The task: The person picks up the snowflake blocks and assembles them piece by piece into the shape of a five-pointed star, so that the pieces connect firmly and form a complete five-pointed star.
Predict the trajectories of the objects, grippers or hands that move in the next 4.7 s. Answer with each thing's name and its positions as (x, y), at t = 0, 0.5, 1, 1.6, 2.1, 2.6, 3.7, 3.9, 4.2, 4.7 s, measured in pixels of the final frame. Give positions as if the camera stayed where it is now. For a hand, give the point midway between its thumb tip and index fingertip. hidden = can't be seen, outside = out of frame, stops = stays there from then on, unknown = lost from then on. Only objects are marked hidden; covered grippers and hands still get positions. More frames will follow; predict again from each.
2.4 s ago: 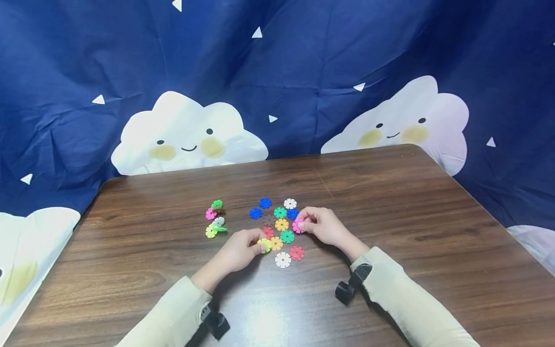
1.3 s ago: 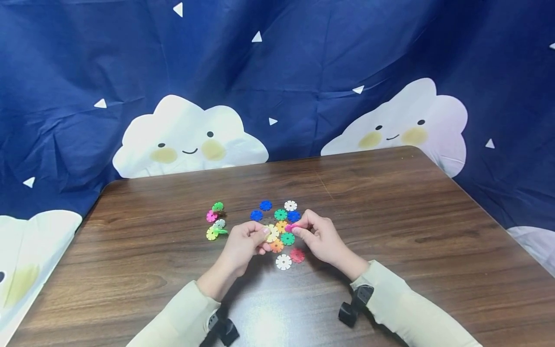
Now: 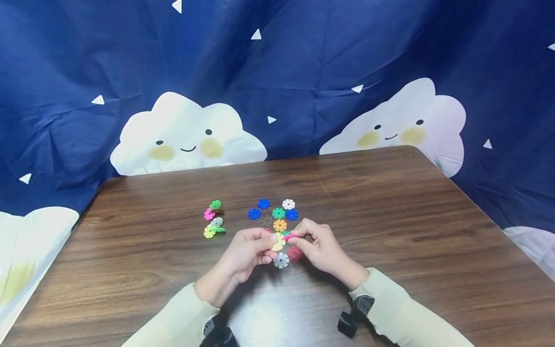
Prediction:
yellow snowflake block: (277, 241) (274, 239) (264, 233) (266, 234) (267, 233) (268, 231) (275, 232) stops
pink snowflake block: (290, 236) (286, 233) (275, 226) (277, 228) (279, 226) (278, 224) (284, 225) (285, 223) stops
red snowflake block: (295, 254) (295, 254) (295, 254) (294, 254) (294, 254) (296, 252) (293, 229) stops
left hand: (283, 242) (278, 238) (270, 232) (272, 234) (274, 232) (274, 230) (281, 233) (281, 232) (283, 232) (286, 231)
right hand: (296, 240) (291, 241) (301, 257) (300, 256) (300, 255) (301, 253) (304, 228) (300, 228) stops

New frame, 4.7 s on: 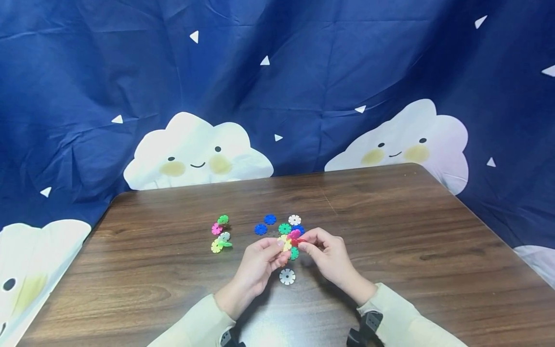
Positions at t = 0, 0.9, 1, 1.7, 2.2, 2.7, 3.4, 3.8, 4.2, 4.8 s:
yellow snowflake block: (284, 243) (285, 243) (285, 244) (286, 244) (259, 247) (232, 259) (218, 264) stops
pink snowflake block: (294, 234) (292, 233) (294, 233) (293, 234) (268, 239) (241, 251) (228, 256) stops
red snowflake block: (297, 241) (298, 242) (296, 243) (295, 243) (271, 246) (243, 259) (229, 264) stops
left hand: (292, 244) (292, 246) (291, 247) (291, 248) (265, 248) (238, 259) (221, 267) (211, 256) (255, 265) (290, 277)
right hand: (305, 243) (304, 245) (303, 246) (302, 245) (299, 246) (300, 245) (304, 247) (307, 242) (304, 225) (300, 215)

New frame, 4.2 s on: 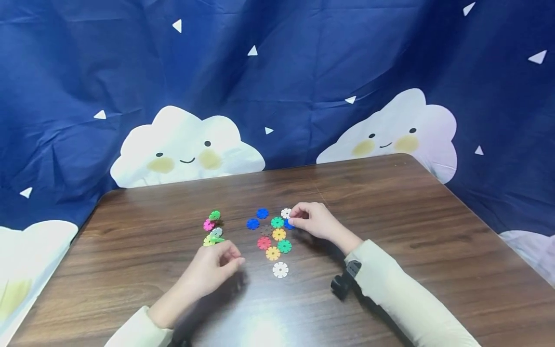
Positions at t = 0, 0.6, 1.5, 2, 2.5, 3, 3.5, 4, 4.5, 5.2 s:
white snowflake block: (280, 270) (280, 270) (280, 269) (281, 267) (280, 264) (268, 247) (266, 241) (272, 239) stops
white snowflake block: (286, 213) (286, 213) (286, 213) (287, 211) (293, 207) (293, 213) (291, 227) (289, 237) (286, 237) (285, 239)
left hand: (248, 261) (283, 271) (289, 270) (290, 269) (289, 260) (275, 242) (273, 238) (277, 236) stops
right hand: (296, 219) (293, 209) (292, 213) (291, 210) (299, 203) (300, 212) (301, 226) (296, 238) (295, 239) (292, 241)

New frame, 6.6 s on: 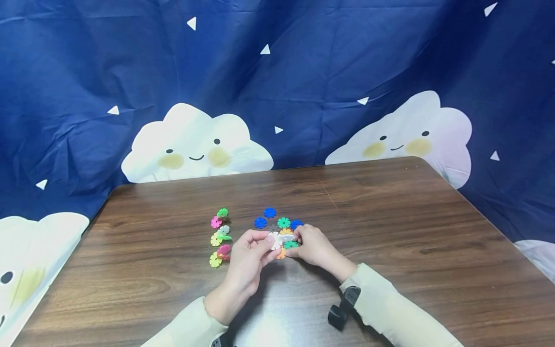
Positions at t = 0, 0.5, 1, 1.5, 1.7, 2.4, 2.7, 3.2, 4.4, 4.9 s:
white snowflake block: (274, 241) (274, 240) (273, 241) (277, 238) (277, 238) (277, 237) (279, 238) (280, 242) (222, 273) (220, 278)
white snowflake block: (286, 237) (287, 237) (287, 240) (289, 232) (288, 231) (287, 230) (288, 230) (288, 232) (234, 266) (232, 275)
green snowflake block: (290, 245) (292, 243) (293, 232) (300, 229) (300, 229) (292, 237) (293, 238) (292, 242) (233, 276) (229, 286)
left hand: (279, 237) (278, 237) (279, 236) (280, 236) (280, 235) (280, 235) (282, 236) (283, 241) (228, 269) (223, 276)
right hand: (296, 247) (299, 244) (300, 233) (308, 233) (309, 232) (302, 239) (301, 240) stops

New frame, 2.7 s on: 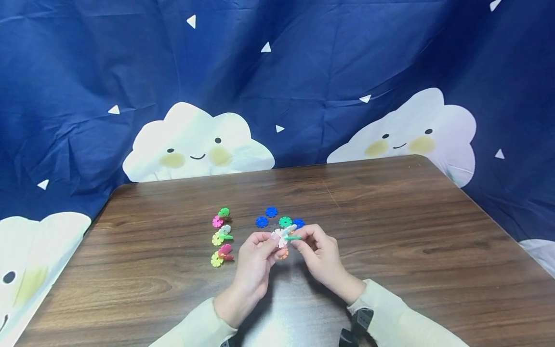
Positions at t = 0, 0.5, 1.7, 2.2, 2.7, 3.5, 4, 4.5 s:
white snowflake block: (280, 238) (281, 242) (223, 272) (221, 278) (215, 281) stops
white snowflake block: (290, 229) (289, 232) (235, 266) (233, 274) (225, 273) stops
green snowflake block: (294, 238) (293, 242) (235, 275) (230, 286) (225, 284) stops
left hand: (283, 236) (284, 241) (229, 269) (224, 276) (213, 272) (280, 261) (289, 255) (291, 255)
right hand: (302, 240) (300, 243) (302, 244) (303, 244) (303, 243) (306, 220) stops

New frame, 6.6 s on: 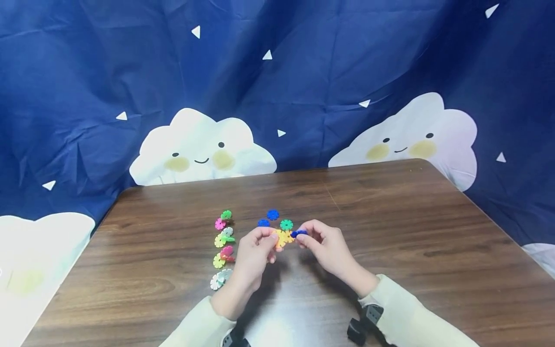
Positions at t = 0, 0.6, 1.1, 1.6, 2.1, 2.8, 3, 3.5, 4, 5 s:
orange snowflake block: (278, 238) (282, 243) (283, 252) (280, 247) (271, 238) (276, 242) stops
blue snowflake block: (299, 233) (294, 239) (293, 245) (290, 239) (275, 228) (278, 229) stops
left hand: (285, 235) (287, 239) (289, 247) (286, 243) (275, 238) (280, 242) stops
right hand: (304, 236) (298, 241) (298, 248) (296, 242) (295, 235) (294, 237) (295, 236) (299, 231) (295, 230) (297, 240)

